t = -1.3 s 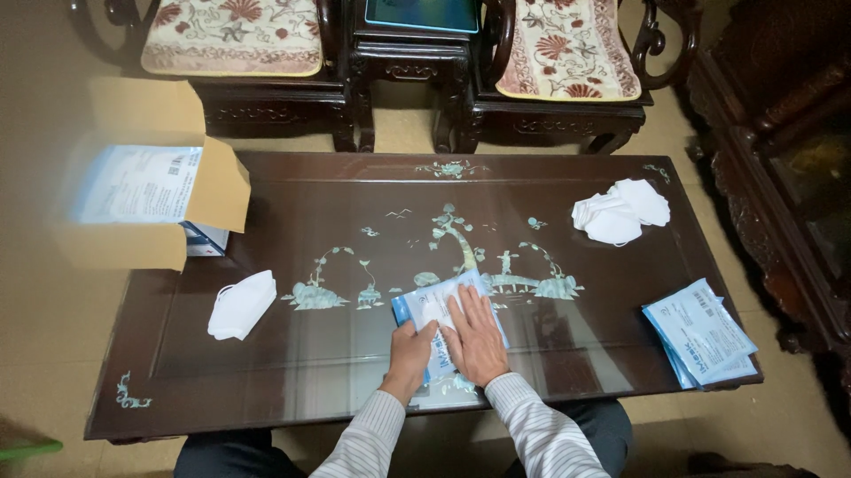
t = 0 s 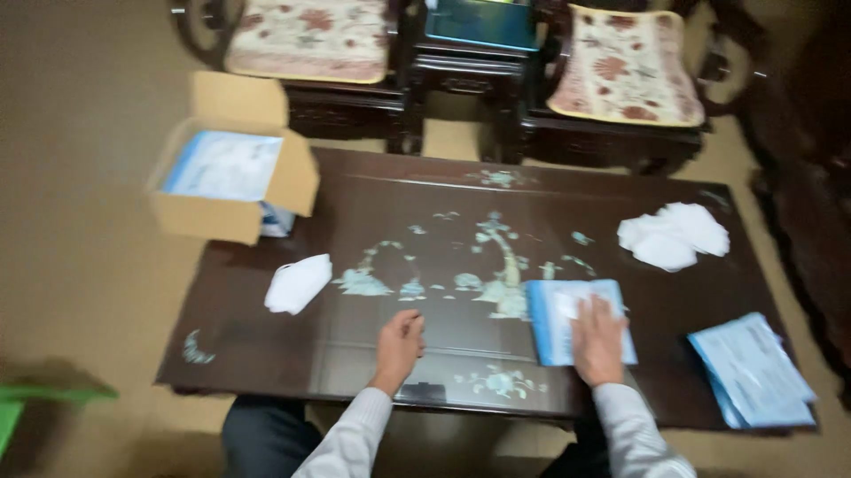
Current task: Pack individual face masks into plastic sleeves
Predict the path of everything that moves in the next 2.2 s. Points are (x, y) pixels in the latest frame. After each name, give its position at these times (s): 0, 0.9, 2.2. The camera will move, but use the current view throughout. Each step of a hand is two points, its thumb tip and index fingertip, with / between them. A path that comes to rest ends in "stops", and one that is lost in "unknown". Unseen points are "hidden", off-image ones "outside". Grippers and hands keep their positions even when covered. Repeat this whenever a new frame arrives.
white folded face mask: (299, 283) (301, 280) (452, 305)
left hand: (419, 320)/(421, 315) (292, 299)/(275, 283) (450, 317)/(448, 317)
right hand: (570, 322)/(579, 301) (575, 321)/(584, 298) (458, 320)/(459, 324)

